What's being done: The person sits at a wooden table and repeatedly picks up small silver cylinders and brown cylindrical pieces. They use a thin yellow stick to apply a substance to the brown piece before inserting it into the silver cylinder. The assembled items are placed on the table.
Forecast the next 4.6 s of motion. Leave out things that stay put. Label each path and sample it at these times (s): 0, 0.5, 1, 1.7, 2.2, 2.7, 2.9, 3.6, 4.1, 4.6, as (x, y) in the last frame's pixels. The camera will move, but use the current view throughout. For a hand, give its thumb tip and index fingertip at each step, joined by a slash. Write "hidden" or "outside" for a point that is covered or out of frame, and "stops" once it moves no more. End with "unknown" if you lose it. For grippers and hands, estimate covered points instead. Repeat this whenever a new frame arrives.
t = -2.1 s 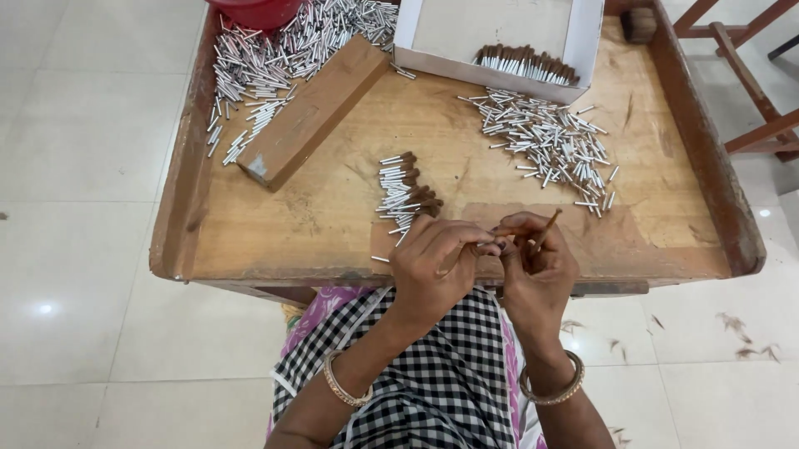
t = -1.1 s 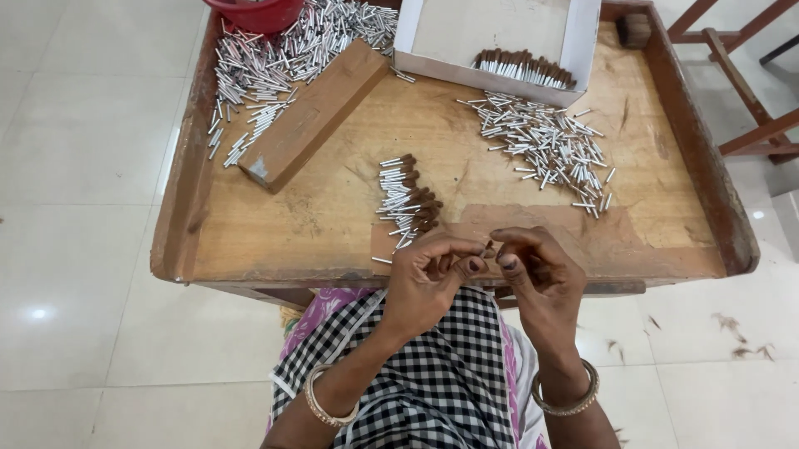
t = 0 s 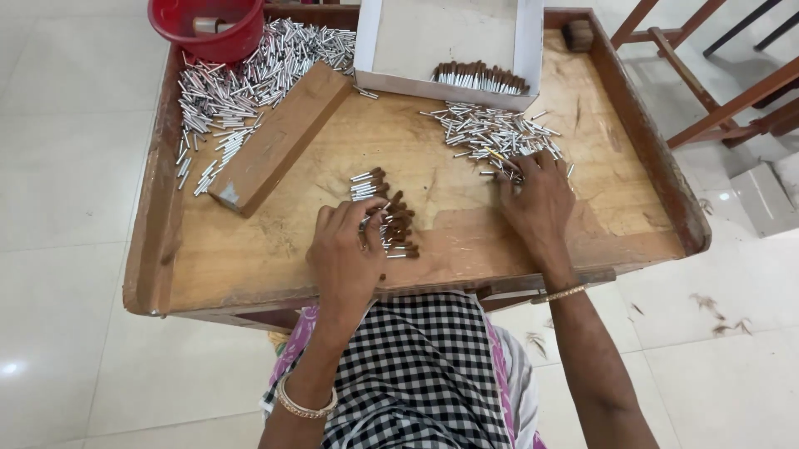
thin yellow-tipped stick: (512, 166) (501, 225) (470, 243) (506, 270) (484, 259) (466, 249) (486, 262) (459, 262) (457, 256) (511, 265)
small silver cylinder with brown tip: hidden (460, 237) (422, 230) (445, 258) (437, 249) (398, 249) hidden hidden hidden hidden
small silver cylinder with brown tip: hidden hidden hidden (441, 239) (441, 239) (441, 239) (442, 255) (400, 246) (396, 244) (434, 269)
left hand: (379, 216)/(380, 201) (452, 238)/(449, 228) (431, 234)/(433, 227) (437, 267)/(441, 251) (439, 260)/(445, 254) (424, 242)/(420, 223) (438, 258)/(438, 250) (422, 249)/(420, 245) (412, 248)/(414, 241) (430, 278)/(441, 265)
right hand: (505, 177)/(512, 164) (470, 232)/(472, 211) (488, 250)/(472, 238) (455, 252)/(457, 248) (450, 259)/(450, 261) (464, 255)/(463, 242) (473, 257)/(466, 253) (478, 268)/(460, 255) (459, 259)/(451, 253) (463, 262)/(456, 264)

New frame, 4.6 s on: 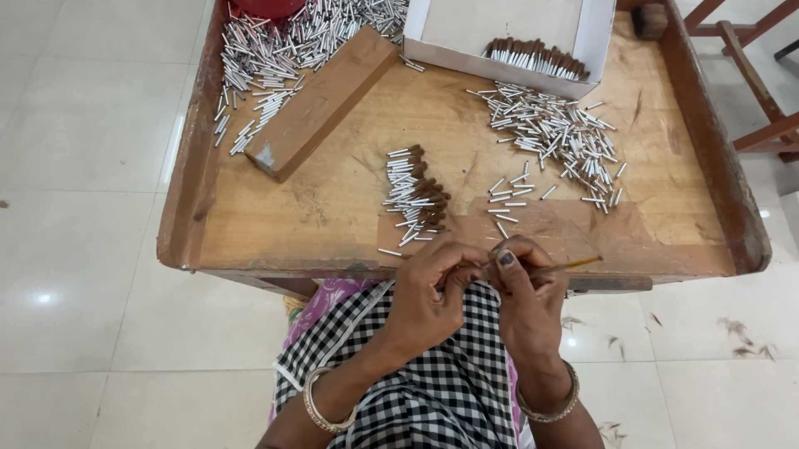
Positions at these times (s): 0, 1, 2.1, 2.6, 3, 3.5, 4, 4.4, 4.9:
thin yellow-tipped stick: (559, 267) (512, 253) (552, 279) (536, 239) (527, 215) (518, 253) (501, 257) (562, 279) (515, 292)
small silver cylinder with brown tip: (502, 229) (494, 247) (484, 264) (486, 255) (429, 197) hidden hidden hidden hidden
small silver cylinder with brown tip: (507, 218) (507, 218) (507, 218) (507, 218) (487, 225) (465, 232) (464, 234) (495, 263) (482, 251)
left hand: (469, 270)/(485, 258) (474, 252)/(494, 233) (479, 270)/(487, 261) (490, 271)/(495, 270) (423, 208)/(433, 186) (476, 239)/(473, 235) (472, 240)/(475, 231) (486, 270)/(497, 257) (480, 263)/(490, 262)
right hand: (506, 257)/(498, 259) (527, 245)/(512, 235) (497, 259)/(495, 255) (489, 270)/(492, 269) (530, 225)/(531, 215) (528, 256)/(520, 247) (503, 260)/(499, 249) (512, 256)/(508, 254) (484, 264)/(493, 268)

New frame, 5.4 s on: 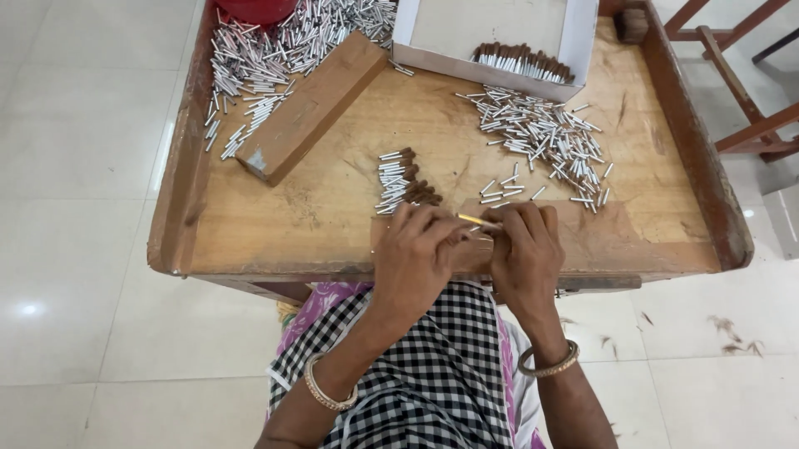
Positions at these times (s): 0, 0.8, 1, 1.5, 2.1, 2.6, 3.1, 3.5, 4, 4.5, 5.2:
thin yellow-tipped stick: (484, 223) (489, 248) (490, 240) (493, 222) (496, 202) (500, 246) (508, 243) (556, 262) (470, 279) (515, 238) (488, 251)
small silver cylinder with brown tip: (476, 229) (450, 229) (474, 246) (466, 241) hidden hidden hidden hidden hidden hidden hidden
small silver cylinder with brown tip: (499, 203) (499, 203) (499, 203) (499, 203) (468, 216) (446, 225) (458, 228) (476, 250) (446, 232) hidden hidden
small silver cylinder with brown tip: hidden (480, 205) (480, 205) (480, 205) (480, 205) (480, 205) (480, 205) (480, 205) (480, 205) (471, 239) (441, 237)
left hand: (454, 239)/(461, 224) (455, 233)/(457, 231) (468, 255)/(473, 243) (472, 258)/(476, 253) (450, 228)/(454, 214) (459, 233)/(458, 229) (463, 240)/(465, 226) (467, 260)/(478, 244) (446, 241)/(455, 235) (457, 236)/(460, 232) (459, 240)/(457, 237)
right hand: (501, 228)/(490, 213) (495, 250)/(487, 243) (496, 250)/(489, 233) (501, 259)/(489, 242) (511, 219)/(505, 204) (512, 251)/(501, 239) (490, 248)/(486, 238) (497, 246)/(490, 244) (471, 259)/(467, 255) (486, 238)/(485, 226) (504, 259)/(488, 245)

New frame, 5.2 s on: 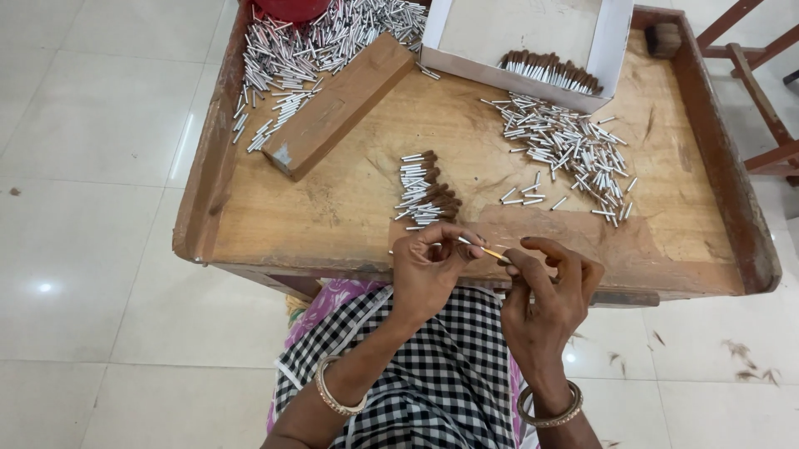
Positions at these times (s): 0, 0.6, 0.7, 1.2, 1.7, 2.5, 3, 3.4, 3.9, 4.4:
thin yellow-tipped stick: (508, 259) (569, 277) (557, 272) (517, 218) (538, 248) hidden hidden (513, 205) (506, 199) (537, 216)
small silver cylinder with brown tip: (467, 242) (498, 263) (495, 261) (443, 210) hidden hidden hidden hidden hidden hidden
small silver cylinder with brown tip: (533, 201) (533, 201) (533, 201) (533, 201) (504, 241) (499, 241) (490, 244) (451, 204) hidden hidden
left hand: (478, 246)/(477, 243) (487, 270)/(498, 259) (490, 269)/(492, 260) (426, 215)/(441, 200) (485, 238)/(493, 233) (490, 253)/(497, 240) (494, 258)/(499, 256) (430, 219)/(446, 198) (452, 229)/(472, 201) (490, 232)/(493, 219)
right hand: (524, 268)/(510, 253) (510, 258)/(506, 257) (515, 253)/(506, 247) (527, 224)/(519, 214) (517, 240)/(517, 226) (522, 254)/(524, 243) (521, 264)/(513, 250) (505, 210)/(517, 207) (512, 217)/(514, 213) (533, 231)/(537, 212)

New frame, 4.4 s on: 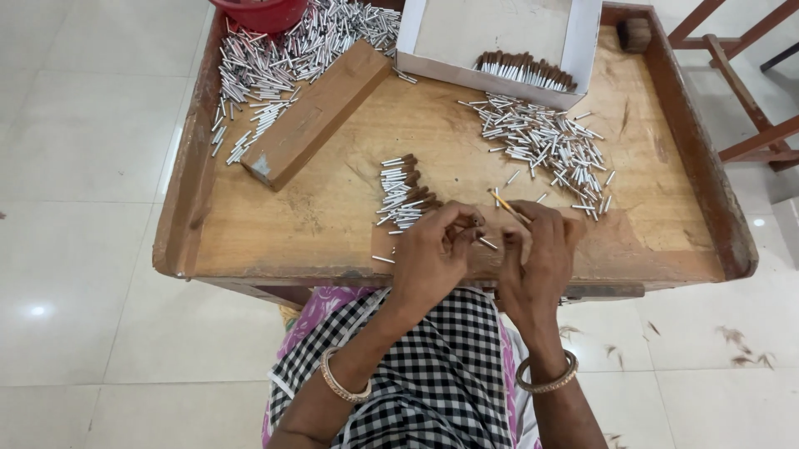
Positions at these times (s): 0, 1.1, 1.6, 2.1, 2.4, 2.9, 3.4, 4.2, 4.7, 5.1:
thin yellow-tipped stick: (516, 213) (507, 255) (493, 258) (560, 291) (539, 277) (522, 237) (520, 270) hidden hidden (499, 192)
small silver cylinder with brown tip: (474, 228) (453, 226) (455, 241) (481, 268) (463, 245) (413, 204) hidden hidden hidden hidden
small silver cylinder with brown tip: (488, 243) (488, 243) (488, 243) (488, 243) (488, 243) (488, 243) (484, 256) (478, 253) (476, 257) (415, 199)
small silver cylinder with brown tip: (497, 196) (497, 196) (497, 196) (497, 196) (497, 196) (497, 196) (497, 196) (497, 196) (497, 196) (477, 213)
left hand: (472, 231)/(475, 219) (463, 239)/(462, 226) (471, 247)/(466, 241) (478, 276)/(480, 260) (467, 263)/(470, 249) (411, 213)/(423, 197) (465, 249)/(469, 245) (467, 262)/(472, 249) (479, 268)/(482, 263) (416, 208)/(422, 191)
right hand: (513, 228)/(515, 209) (519, 257)/(508, 252) (505, 266)/(491, 250) (496, 261)/(493, 259) (520, 257)/(507, 229) (515, 241)/(518, 229) (501, 258)/(504, 237) (497, 260)/(492, 243) (487, 270)/(487, 255) (502, 206)/(508, 199)

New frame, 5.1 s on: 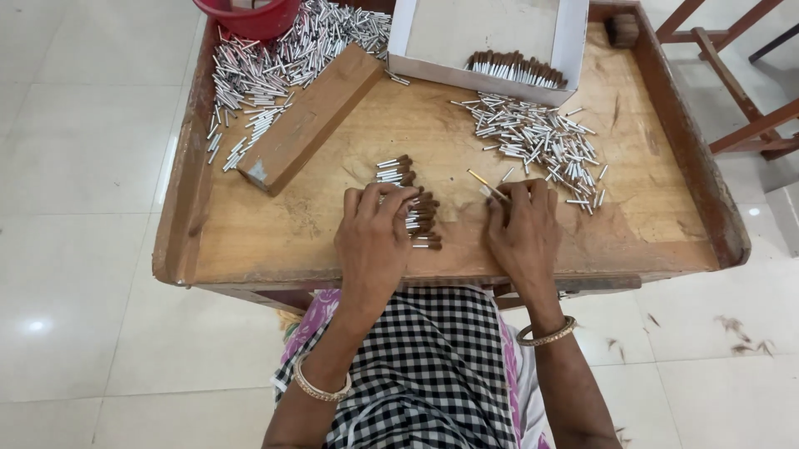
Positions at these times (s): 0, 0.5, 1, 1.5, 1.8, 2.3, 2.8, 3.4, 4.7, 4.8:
thin yellow-tipped stick: (493, 188) (495, 239) (484, 245) (543, 265) (507, 285) (501, 216) (485, 249) hidden (482, 232) (491, 234)
small silver cylinder with brown tip: (468, 209) (449, 231) (442, 227) (476, 255) (467, 245) hidden hidden hidden hidden hidden
small silver cylinder with brown tip: (498, 195) (498, 195) (498, 195) (498, 195) (498, 195) (475, 228) (433, 233) (474, 248) hidden hidden
small silver cylinder with brown tip: (529, 193) (529, 193) (529, 193) (529, 193) (529, 193) (529, 193) (529, 193) (529, 193) (468, 235) (470, 242)
left hand: (410, 207)/(416, 191) (454, 234)/(452, 226) (449, 237)/(451, 226) (472, 262)/(479, 255) (465, 253)/(473, 248) (481, 237)/(470, 217) (448, 236)/(446, 230) (464, 258)/(472, 248) (448, 240)/(459, 228) (461, 247)/(467, 232)
right hand: (496, 202)/(503, 196) (504, 242)/(495, 231) (491, 248)/(482, 244) (508, 243)/(488, 242) (474, 262)/(479, 256) (486, 226)/(484, 220) (508, 257)/(492, 246) (486, 248)/(483, 241) (500, 227)/(487, 219) (489, 233)/(484, 220)

